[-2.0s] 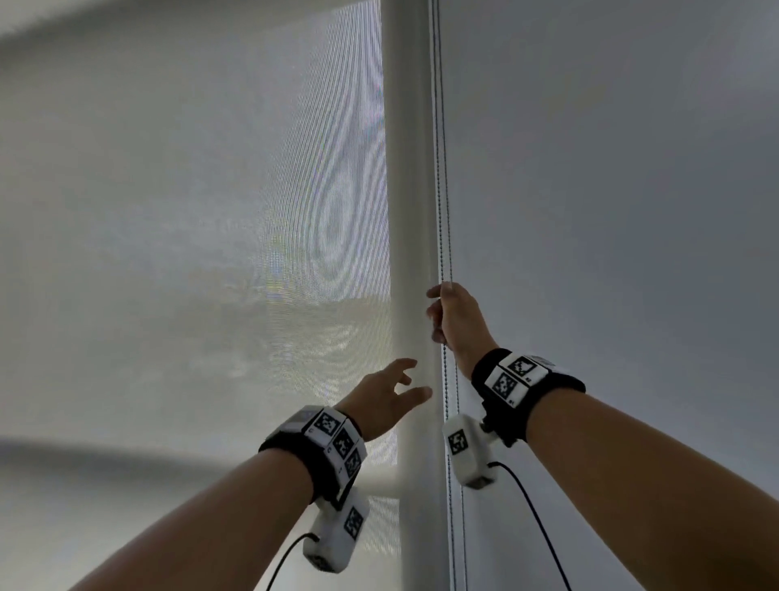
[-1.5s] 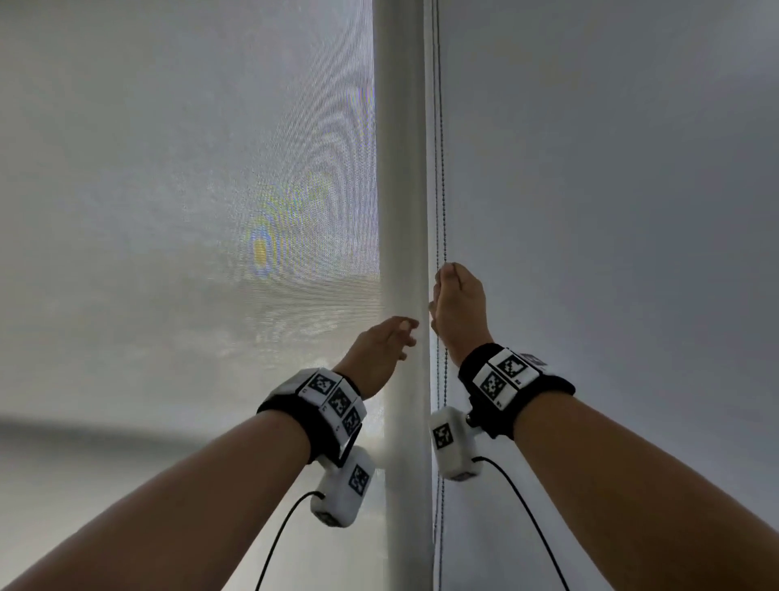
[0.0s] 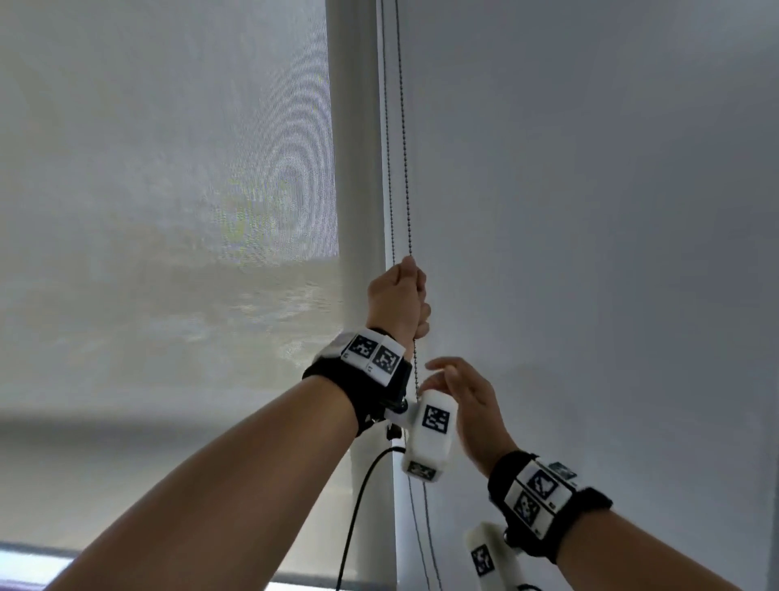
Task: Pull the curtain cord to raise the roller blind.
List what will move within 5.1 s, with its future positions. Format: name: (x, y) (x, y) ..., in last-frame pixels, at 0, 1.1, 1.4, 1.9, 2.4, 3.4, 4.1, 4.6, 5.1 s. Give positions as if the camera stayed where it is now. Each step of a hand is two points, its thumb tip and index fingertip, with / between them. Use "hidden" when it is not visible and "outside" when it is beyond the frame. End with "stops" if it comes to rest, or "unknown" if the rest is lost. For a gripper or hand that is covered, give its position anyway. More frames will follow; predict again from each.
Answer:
metal bead-chain curtain cord: (411, 292) (408, 343) (424, 354) (423, 358) (413, 336) (419, 330) (425, 364) (406, 342) (399, 354)
grey fabric roller blind: (192, 280) (178, 279) (193, 261) (206, 260) (192, 242) (196, 211) (193, 184) (205, 174) (193, 165)
left hand: (411, 257)/(422, 282) (410, 381)/(429, 384) (412, 361)/(428, 354) (416, 288)/(431, 304) (412, 329)/(419, 327) (395, 384)/(427, 393) (415, 285)/(453, 295) (408, 324)/(417, 328) (402, 379)/(409, 378)
right hand: (449, 366)/(428, 373) (406, 304)/(408, 331) (423, 352)/(415, 381) (425, 409)/(419, 431) (432, 359)/(415, 371) (432, 328)/(412, 308) (434, 422)/(428, 431) (434, 389)/(411, 398) (406, 303)/(386, 317)

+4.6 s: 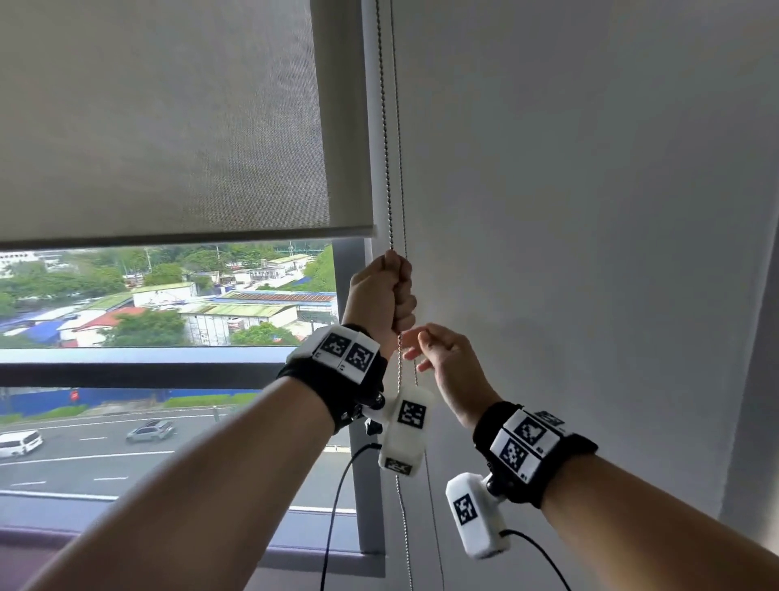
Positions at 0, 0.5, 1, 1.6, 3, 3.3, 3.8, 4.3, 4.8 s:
metal bead-chain curtain cord: (396, 292) (389, 305) (393, 304) (411, 318) (402, 295) (400, 312) (400, 303) (391, 285) (392, 300)
grey fabric roller blind: (184, 119) (171, 110) (174, 89) (184, 69) (14, 0) hidden hidden hidden hidden
left hand: (397, 275)/(405, 277) (393, 329)/(398, 326) (390, 323)/(403, 324) (401, 235)/(427, 248) (368, 329)/(401, 345) (357, 240)/(406, 265) (392, 215)/(395, 253) (386, 246)/(388, 286) (393, 334)/(393, 370)
right hand: (423, 338)/(401, 346) (394, 255)/(375, 268) (400, 314)/(391, 327) (416, 370)/(410, 384) (404, 271)/(410, 300) (404, 327)/(411, 358) (406, 352)/(392, 362) (419, 282)/(392, 301) (399, 211)/(370, 220)

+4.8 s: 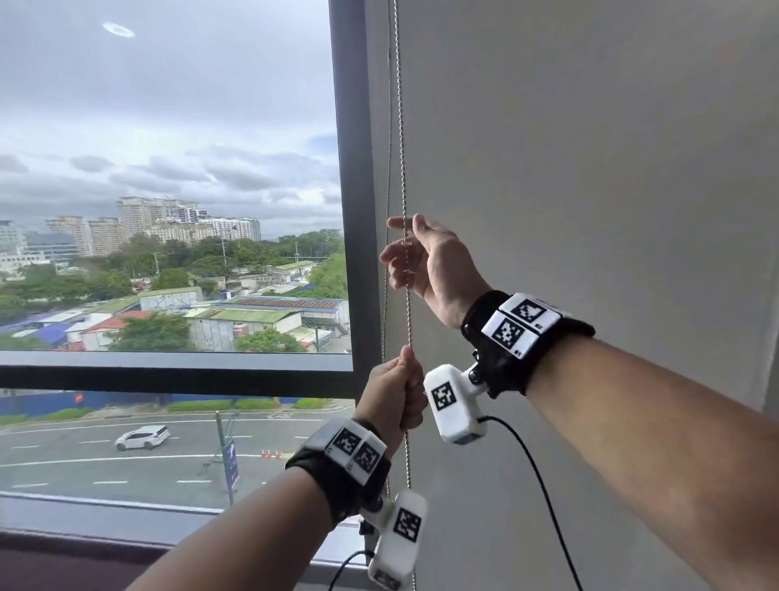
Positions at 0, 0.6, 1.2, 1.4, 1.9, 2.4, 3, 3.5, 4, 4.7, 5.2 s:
metal bead-chain curtain cord: (408, 311) (420, 288) (427, 304) (431, 302) (423, 302) (406, 312) (413, 287) (415, 313) (415, 294) (409, 303) (416, 289)
left hand: (408, 345)/(408, 381) (389, 332)/(429, 355) (404, 196)/(448, 218) (416, 209)/(443, 232) (416, 228)/(427, 254) (407, 350)/(410, 379) (400, 352)/(431, 372) (399, 226)/(433, 248) (411, 231)/(419, 266) (410, 342)/(415, 375) (395, 324)/(423, 342)
right hand: (417, 224)/(388, 232) (417, 241)/(420, 257) (430, 331)/(431, 349) (435, 368)/(436, 392) (430, 354)/(411, 372) (420, 223)/(391, 240) (415, 243)/(421, 267) (417, 345)/(404, 380) (426, 340)/(415, 367) (408, 224)/(399, 241) (416, 243)/(419, 264)

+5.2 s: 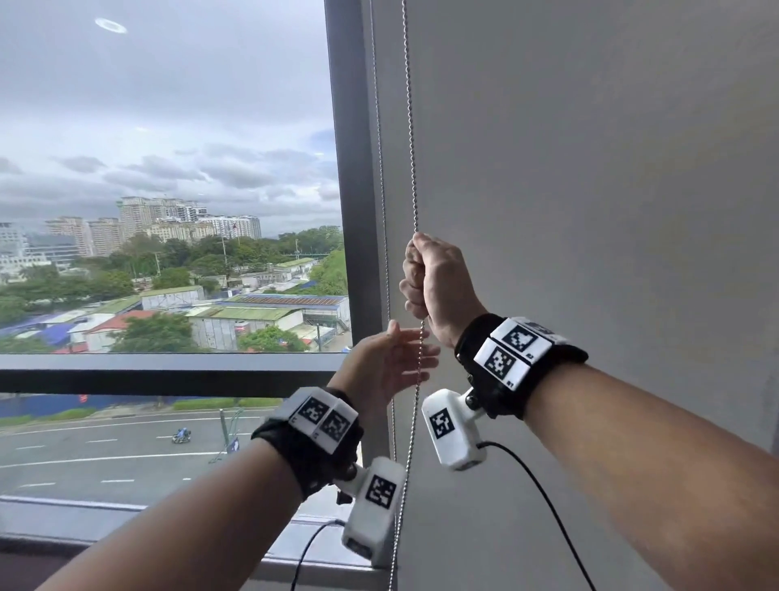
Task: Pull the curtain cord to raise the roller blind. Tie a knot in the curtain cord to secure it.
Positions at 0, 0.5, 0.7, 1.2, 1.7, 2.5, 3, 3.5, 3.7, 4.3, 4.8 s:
metal bead-chain curtain cord: (420, 286) (423, 273) (429, 260) (433, 269) (411, 264) (380, 270) (377, 287) (399, 230) (394, 224) (393, 216) (401, 217)
left hand: (399, 323)/(428, 342) (404, 223)/(432, 237) (400, 224)/(421, 232) (402, 262)/(396, 255) (400, 257)/(399, 249) (382, 266)/(394, 273) (359, 267)/(368, 276) (397, 272)/(414, 266) (397, 276)/(416, 261) (382, 225)/(381, 239) (402, 230)/(411, 244)
right hand: (419, 238)/(423, 260) (422, 239)/(415, 263) (429, 245)/(417, 270) (436, 280)/(417, 274) (412, 283)/(398, 290) (385, 295)/(400, 322) (402, 275)/(423, 278) (408, 205)/(392, 203) (391, 201)/(376, 215) (391, 198)/(387, 208) (399, 196)/(390, 207)

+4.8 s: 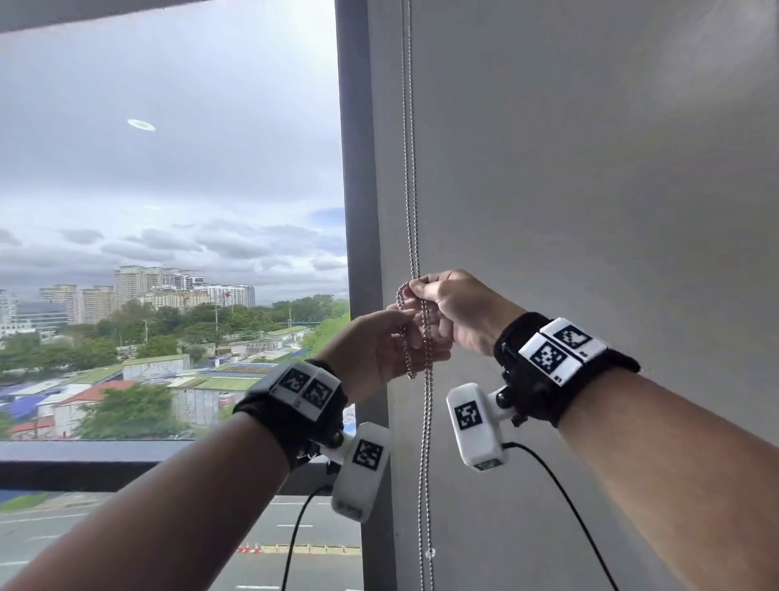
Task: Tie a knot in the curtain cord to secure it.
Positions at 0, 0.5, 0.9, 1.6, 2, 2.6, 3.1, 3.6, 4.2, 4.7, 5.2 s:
metal bead-chain curtain cord: (415, 307) (406, 312) (410, 310) (416, 309) (403, 312) (420, 323) (413, 323) (414, 335) (418, 334) (401, 310) (413, 309)
left hand: (417, 320)/(425, 335) (385, 309)/(393, 305) (349, 312)/(341, 324) (355, 358)/(344, 366) (404, 324)/(410, 322) (420, 362)/(427, 364) (414, 343)/(426, 353) (422, 365)/(434, 380) (404, 425)/(414, 438) (387, 267)/(402, 274) (402, 279)/(419, 285)
right hand: (411, 287)/(404, 297) (407, 295)/(401, 305) (414, 292)/(411, 297) (419, 292)/(414, 300) (396, 301)/(395, 311) (430, 319)/(426, 323) (427, 313)/(423, 307) (421, 320)/(414, 324) (411, 297)/(413, 305) (403, 295)/(399, 310) (421, 302)/(408, 311)

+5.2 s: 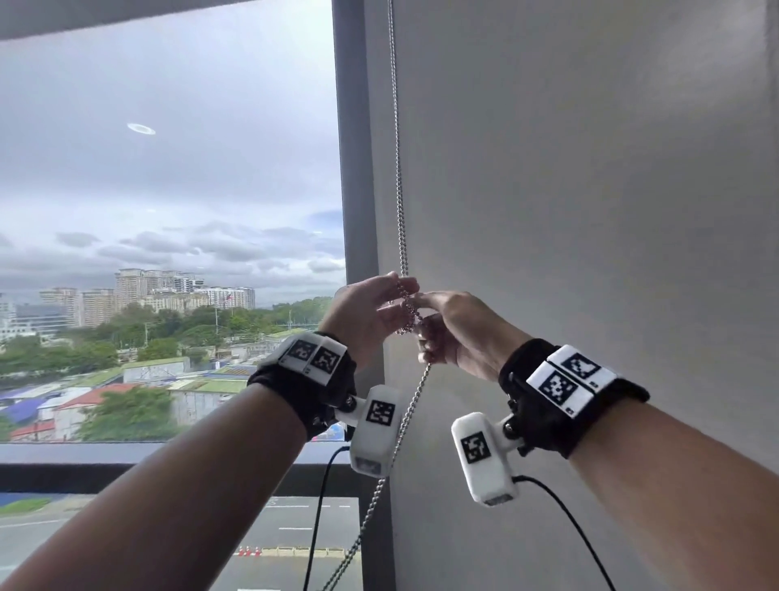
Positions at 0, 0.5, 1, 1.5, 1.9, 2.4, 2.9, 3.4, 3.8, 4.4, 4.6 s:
metal bead-chain curtain cord: (409, 311) (399, 298) (407, 307) (408, 314) (404, 319) (408, 320) (419, 324) (429, 342) (420, 332) (407, 339) (406, 345)
left hand: (397, 282)/(414, 287) (403, 301)/(383, 283) (417, 298)/(405, 291) (410, 311)/(397, 292) (368, 314)/(348, 308) (343, 341)/(324, 367) (336, 335)/(318, 349) (370, 376)/(374, 381) (426, 399)/(418, 399) (405, 331)/(408, 348) (406, 356)/(407, 369)
right hand: (416, 304)/(404, 313) (402, 279)/(401, 281) (405, 281)/(397, 275) (414, 281)/(393, 290) (412, 304)/(400, 320) (424, 316)/(423, 334) (432, 321)/(432, 336) (435, 328)/(430, 339) (424, 322)/(420, 337) (412, 340)/(410, 348) (417, 327)/(416, 337)

